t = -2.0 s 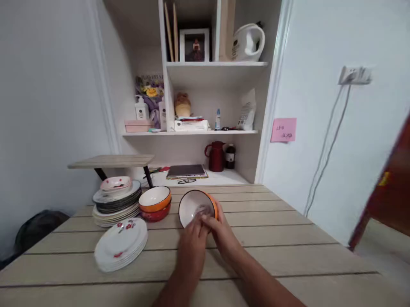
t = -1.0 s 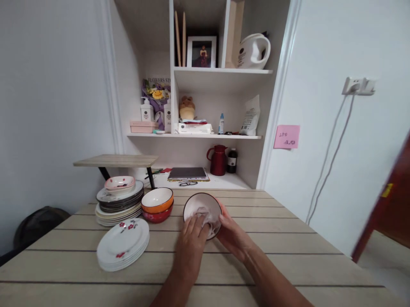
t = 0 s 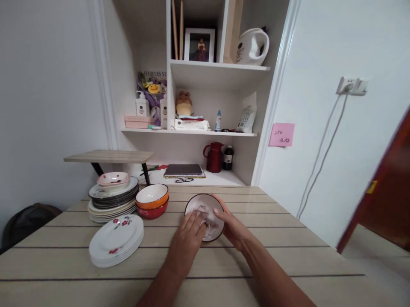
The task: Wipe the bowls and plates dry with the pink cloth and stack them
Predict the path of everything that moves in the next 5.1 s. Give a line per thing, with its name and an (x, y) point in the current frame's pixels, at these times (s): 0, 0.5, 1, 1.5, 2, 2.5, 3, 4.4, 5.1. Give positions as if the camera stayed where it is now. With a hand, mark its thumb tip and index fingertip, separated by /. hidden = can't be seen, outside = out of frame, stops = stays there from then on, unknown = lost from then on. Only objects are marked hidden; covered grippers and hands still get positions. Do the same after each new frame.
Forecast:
orange bowl with white interior: (205, 217) (197, 212) (211, 222) (193, 211) (211, 221) (193, 211) (211, 220) (206, 220) (201, 218)
pale pink cloth: (206, 218) (201, 212) (213, 226) (194, 210) (214, 225) (195, 209) (214, 224) (210, 225) (205, 222)
left hand: (202, 230)/(206, 227) (202, 232)/(210, 220) (208, 237)/(213, 232) (197, 228)/(203, 217) (213, 239)/(218, 233) (199, 228)/(204, 216) (212, 237)/(217, 233) (209, 239)/(213, 232) (203, 235)/(212, 229)
right hand: (215, 210)/(212, 195) (204, 213)/(205, 200) (217, 208)/(210, 206) (201, 215)/(203, 197) (217, 207)/(211, 202) (202, 215)/(203, 197) (218, 209)/(211, 199) (215, 206)/(209, 199) (217, 205)/(207, 200)

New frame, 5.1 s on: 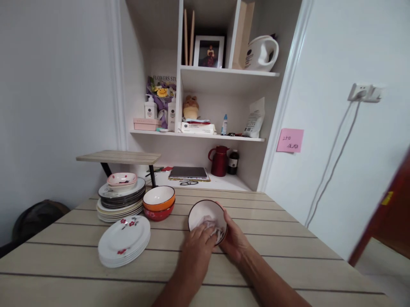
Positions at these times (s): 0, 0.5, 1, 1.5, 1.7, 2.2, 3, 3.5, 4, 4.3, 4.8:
orange bowl with white interior: (208, 222) (197, 220) (198, 221) (210, 223) (199, 218) (215, 221) (213, 221) (197, 217) (210, 218) (215, 225) (203, 216)
pale pink cloth: (212, 227) (198, 222) (203, 219) (213, 226) (200, 221) (220, 225) (214, 221) (201, 214) (213, 215) (215, 221) (203, 214)
left hand: (210, 240)/(219, 234) (203, 237)/(211, 220) (205, 243)/(213, 219) (213, 242)/(217, 235) (204, 236)/(211, 226) (218, 241)/(225, 233) (211, 237)/(217, 232) (207, 233)/(210, 216) (215, 237)/(224, 228) (218, 241)/(223, 234) (211, 235)/(216, 224)
right hand: (225, 210)/(213, 204) (211, 221)/(206, 207) (210, 219)/(209, 205) (223, 212)/(213, 204) (211, 220)/(207, 205) (222, 215)/(216, 202) (224, 217)/(221, 196) (205, 227)/(208, 205) (223, 213)/(218, 197) (224, 213)/(216, 203) (209, 222)/(214, 200)

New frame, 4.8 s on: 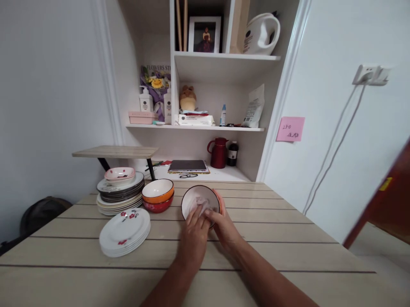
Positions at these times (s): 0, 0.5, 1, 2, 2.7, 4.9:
orange bowl with white interior: (201, 206) (217, 219) (198, 206) (214, 208) (212, 206) (195, 205)
pale pink cloth: (201, 205) (217, 216) (198, 206) (216, 211) (215, 211) (193, 207)
left hand: (209, 224)/(214, 213) (216, 234)/(222, 226) (209, 222)/(209, 210) (218, 228)/(215, 220) (214, 229)/(216, 220) (189, 208)/(189, 198)
right hand: (206, 212)/(212, 191) (227, 218)/(213, 197) (209, 211)/(207, 192) (219, 200)/(213, 199) (218, 196)/(213, 196) (201, 210)/(211, 189)

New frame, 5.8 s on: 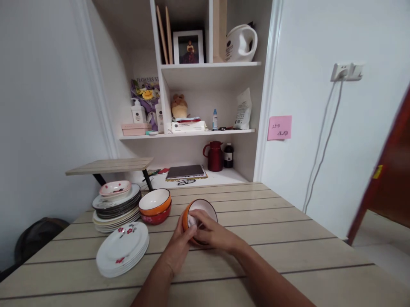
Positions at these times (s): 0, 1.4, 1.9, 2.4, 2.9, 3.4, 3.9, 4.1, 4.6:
orange bowl with white interior: (200, 222) (193, 224) (190, 223) (188, 219) (194, 229) (199, 216) (196, 224) (195, 222) (198, 215)
pale pink cloth: (193, 221) hidden (186, 223) (186, 224) (187, 226) (190, 231) (193, 238) (189, 232) hidden
left hand: (196, 225)/(193, 208) (194, 227)/(179, 204) (173, 215)/(192, 220) (182, 216)/(175, 207) (172, 215)/(195, 223) (201, 228)/(184, 206) (175, 217)/(202, 224) (175, 215)/(200, 222) (209, 235)/(178, 204)
right hand: (194, 234)/(186, 216) (197, 216)/(193, 208) (188, 254)/(175, 232) (186, 234)/(183, 224) (188, 265)/(174, 238) (198, 220)/(195, 214) (189, 264)/(179, 229) (188, 252)/(183, 241) (203, 216)/(200, 206)

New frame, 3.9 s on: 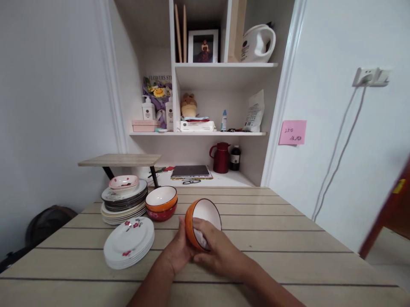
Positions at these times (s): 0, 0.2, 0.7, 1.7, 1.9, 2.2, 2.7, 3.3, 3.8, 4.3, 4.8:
orange bowl with white interior: (203, 223) (202, 222) (206, 215) (200, 226) (204, 218) (207, 221) (198, 224) (197, 219) (202, 224) (199, 226) (208, 217)
pale pink cloth: (201, 237) (196, 231) hidden hidden hidden hidden (201, 230) (209, 220) (212, 214) hidden hidden
left hand: (182, 215)/(208, 224) (182, 213)/(206, 222) (216, 236)/(185, 202) (185, 215)/(201, 216) unknown
right hand: (196, 264)/(187, 228) (194, 252)/(190, 240) (212, 216)/(209, 206) (197, 255)/(188, 232) (201, 234)/(198, 215) (211, 222)/(207, 208) (195, 253)/(191, 216) (201, 230)/(197, 214) (208, 222)/(201, 209) (193, 253)/(189, 241) (213, 218)/(207, 207)

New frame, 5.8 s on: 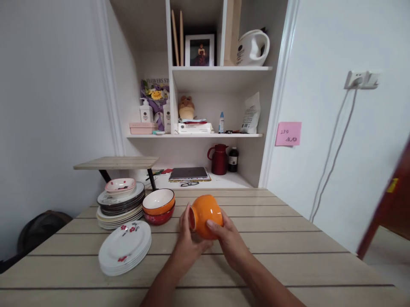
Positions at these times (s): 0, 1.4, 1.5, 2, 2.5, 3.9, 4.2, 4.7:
orange bowl with white interior: (206, 217) (206, 223) (208, 224) (199, 227) (202, 217) (199, 223) (204, 225) (197, 228)
right hand: (209, 223)/(205, 208) (208, 223)/(204, 210) (210, 220)/(205, 210) (193, 269)/(187, 224) (205, 227)/(200, 211) (203, 226)/(196, 216) (209, 219)/(202, 212) (193, 255)/(190, 221)

